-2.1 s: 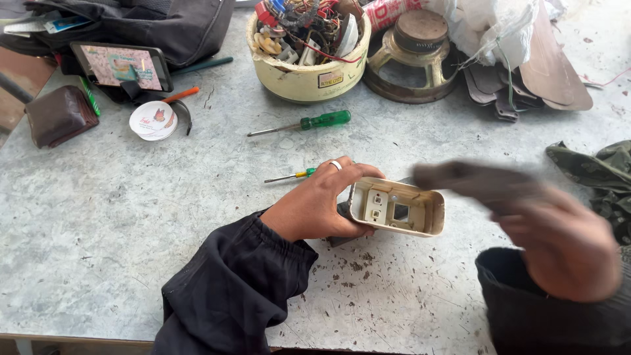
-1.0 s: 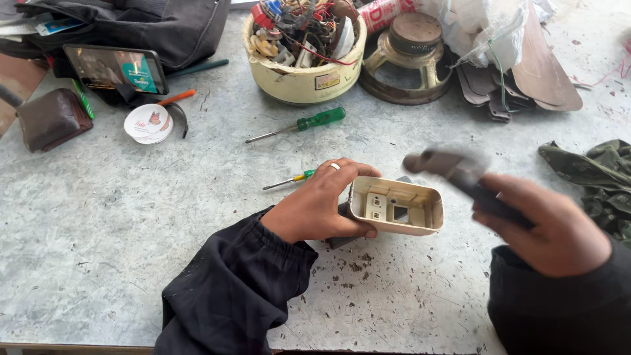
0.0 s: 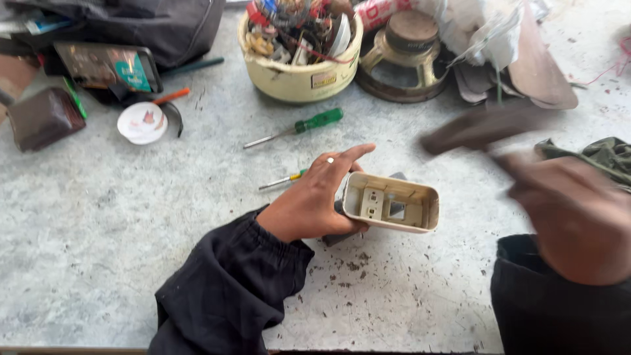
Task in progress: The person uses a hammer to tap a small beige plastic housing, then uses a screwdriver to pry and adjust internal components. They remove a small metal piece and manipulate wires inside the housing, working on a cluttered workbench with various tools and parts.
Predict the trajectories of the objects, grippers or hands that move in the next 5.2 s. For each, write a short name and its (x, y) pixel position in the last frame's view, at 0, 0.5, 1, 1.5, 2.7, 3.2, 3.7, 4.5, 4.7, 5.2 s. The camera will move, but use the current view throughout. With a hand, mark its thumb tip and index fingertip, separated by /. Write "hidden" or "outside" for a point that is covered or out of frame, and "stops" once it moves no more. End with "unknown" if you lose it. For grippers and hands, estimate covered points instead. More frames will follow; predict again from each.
beige plastic housing: (390, 203) (391, 204) (389, 202) (343, 126) (378, 185) (383, 193) (383, 192) (383, 192) (381, 197) (383, 198)
dark metal hammer: (508, 158) (561, 150) (548, 200) (506, 140) (422, 195) (468, 182) (431, 207) (595, 146) (422, 200) (427, 210)
left hand: (365, 231)/(371, 148) (355, 222)/(378, 158) (366, 234)/(372, 176) (298, 130)/(327, 131) (364, 215)/(363, 158) (365, 224)/(367, 169) (364, 225)/(366, 162) (358, 228)/(356, 140) (358, 227)/(356, 137) (357, 227)/(358, 142)
right hand: (495, 188)/(487, 159) (530, 204)/(534, 154) (493, 229)/(491, 187) (507, 179)/(511, 130) (453, 224)/(425, 190) (490, 221)/(483, 171) (453, 232)/(429, 184) (530, 229)/(516, 176) (463, 229)/(440, 191) (473, 239)/(446, 200)

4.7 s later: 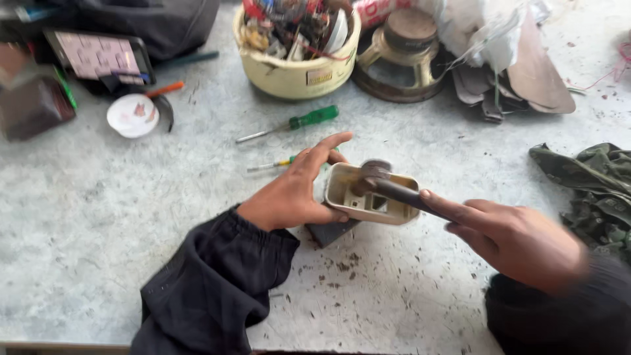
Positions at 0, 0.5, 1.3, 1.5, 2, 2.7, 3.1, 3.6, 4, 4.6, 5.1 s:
beige plastic housing: (373, 195) (375, 196) (371, 193) (369, 193) (372, 191) (376, 181) (382, 191) (387, 181) (392, 189) (373, 191) (370, 189)
dark metal hammer: (414, 199) (418, 209) (615, 184) (414, 202) (431, 195) (456, 159) (466, 173) (466, 173) (466, 173) (461, 167) (476, 169)
left hand: (348, 224)/(350, 133) (347, 224)/(352, 138) (349, 226)/(350, 142) (350, 225)/(349, 139) (348, 222)/(352, 139) (335, 199)/(365, 154) (339, 197)/(373, 164) (310, 149)/(304, 98) (365, 225)/(363, 134) (357, 224)/(355, 161) (349, 221)/(348, 163)
right hand: (454, 230)/(432, 191) (463, 240)/(438, 201) (494, 219)/(479, 184) (456, 239)/(436, 207) (466, 234)/(445, 184) (472, 181)/(467, 151) (443, 179)/(397, 164) (401, 227)/(398, 178) (453, 190)/(408, 174) (467, 180)/(474, 161) (473, 214)/(454, 195)

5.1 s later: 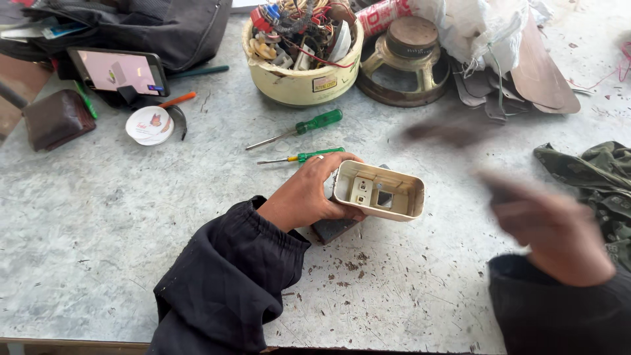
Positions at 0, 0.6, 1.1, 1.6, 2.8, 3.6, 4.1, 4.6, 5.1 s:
beige plastic housing: (380, 190) (376, 189) (378, 188) (377, 186) (387, 180) (393, 174) (415, 167) (420, 216) (423, 229)
dark metal hammer: (483, 168) (441, 194) (511, 154) (602, 135) (462, 163) (483, 172) stops
left hand: (360, 222)/(357, 165) (358, 217)/(354, 159) (357, 216)/(355, 158) (358, 215)/(346, 134) (359, 202)/(370, 153) (301, 118)/(296, 86) (341, 159)/(348, 143) (367, 233)/(389, 167) (370, 250)/(394, 176)
right hand: (482, 212)/(462, 194) (493, 233)/(473, 199) (525, 218)/(503, 187) (513, 209)/(490, 188) (463, 182)/(467, 154) (406, 224)/(405, 184) (454, 187)/(427, 158) (465, 191)/(401, 212) (467, 209)/(405, 215)

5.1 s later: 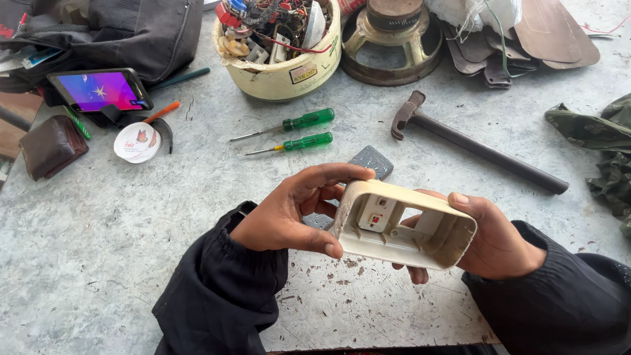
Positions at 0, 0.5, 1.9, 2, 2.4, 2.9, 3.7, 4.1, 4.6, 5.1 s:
beige plastic housing: (405, 224) (393, 184) (364, 167) (363, 167) (361, 165) (366, 169) (365, 173) (396, 200) (407, 185) (401, 188)
dark metal hammer: (480, 151) (480, 151) (535, 89) (400, 174) (435, 140) (404, 167) (404, 172) (465, 74) (445, 131) (461, 150)
left hand: (340, 256)/(368, 171) (353, 231)/(356, 158) (354, 200)/(339, 147) (353, 202)/(338, 146) (352, 196)/(337, 142) (356, 198)/(337, 127) (355, 203)/(333, 129) (373, 235)/(380, 150) (377, 217)/(390, 159) (373, 215)/(385, 169)
right hand: (454, 197)/(393, 206) (456, 165)/(426, 157) (501, 168)/(502, 119) (449, 203)/(435, 164) (471, 190)/(459, 152) (458, 206)/(436, 166) (437, 211)/(414, 163) (474, 120)/(480, 77) (454, 144)/(458, 125) (460, 166)/(421, 167)

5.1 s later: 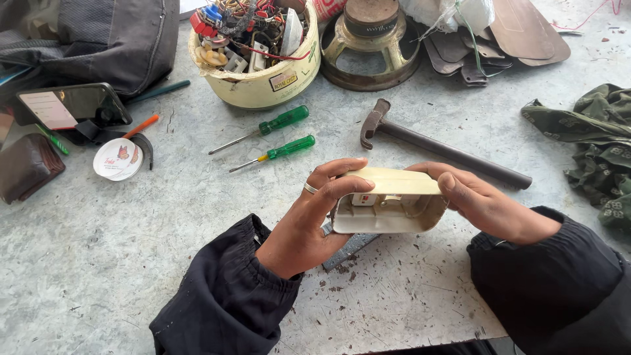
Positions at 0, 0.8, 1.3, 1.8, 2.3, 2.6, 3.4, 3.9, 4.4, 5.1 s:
beige plastic housing: (388, 201) (392, 205) (379, 198) (376, 210) (373, 206) (343, 190) (332, 223) (331, 220) (297, 226) (322, 227)
green screwdriver with yellow collar: (268, 156) (268, 156) (291, 147) (356, 200) (382, 194) (389, 192) (355, 230) (334, 234) (322, 239) (322, 241)
left hand: (361, 231)/(369, 187) (361, 239)/(370, 183) (303, 164)/(290, 130) (352, 215)/(368, 199) (354, 238)/(343, 163) (325, 227)/(308, 139) (280, 185)/(333, 144) (288, 219)/(324, 168) (202, 208)/(285, 162) (281, 243)/(319, 176)
right hand: (447, 175)/(408, 175) (446, 182)/(410, 175) (418, 188)/(400, 170) (395, 249)/(400, 189) (422, 177)/(397, 161) (430, 204)/(402, 173) (403, 265)/(379, 228) (389, 274)/(367, 228) (378, 280)/(354, 232) (387, 282)/(347, 232)

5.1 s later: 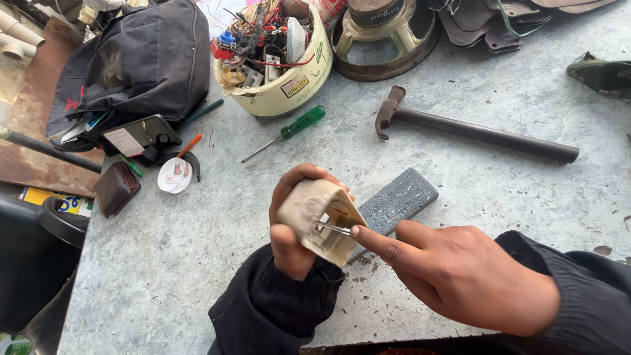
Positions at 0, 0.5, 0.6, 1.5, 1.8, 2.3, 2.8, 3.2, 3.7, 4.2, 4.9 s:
beige plastic housing: (321, 220) (310, 219) (311, 218) (313, 221) (315, 223) (321, 218) (316, 229) (319, 219) (327, 217) (335, 227) (332, 224)
green screwdriver with yellow collar: (346, 231) (319, 230) (323, 230) (367, 229) (368, 232) (372, 232) (343, 235) (342, 234) (354, 228) (378, 232) (369, 225)
left hand: (277, 237)/(321, 173) (231, 228)/(284, 164) (231, 224)/(283, 165) (242, 219)/(305, 163) (255, 221)/(315, 165) (285, 229)/(322, 167) (252, 245)/(310, 174) (291, 247)/(321, 172) (311, 253)/(336, 172) (296, 224)/(348, 174) (276, 199)/(340, 166)
right hand: (400, 268)/(353, 223) (370, 272)/(337, 224) (368, 272)/(335, 227) (397, 260)/(345, 222) (408, 260)/(348, 230) (404, 258)/(353, 224) (391, 271)/(356, 227) (390, 277)/(347, 227) (397, 265)/(363, 221) (397, 241)/(371, 225) (396, 259)/(375, 220)

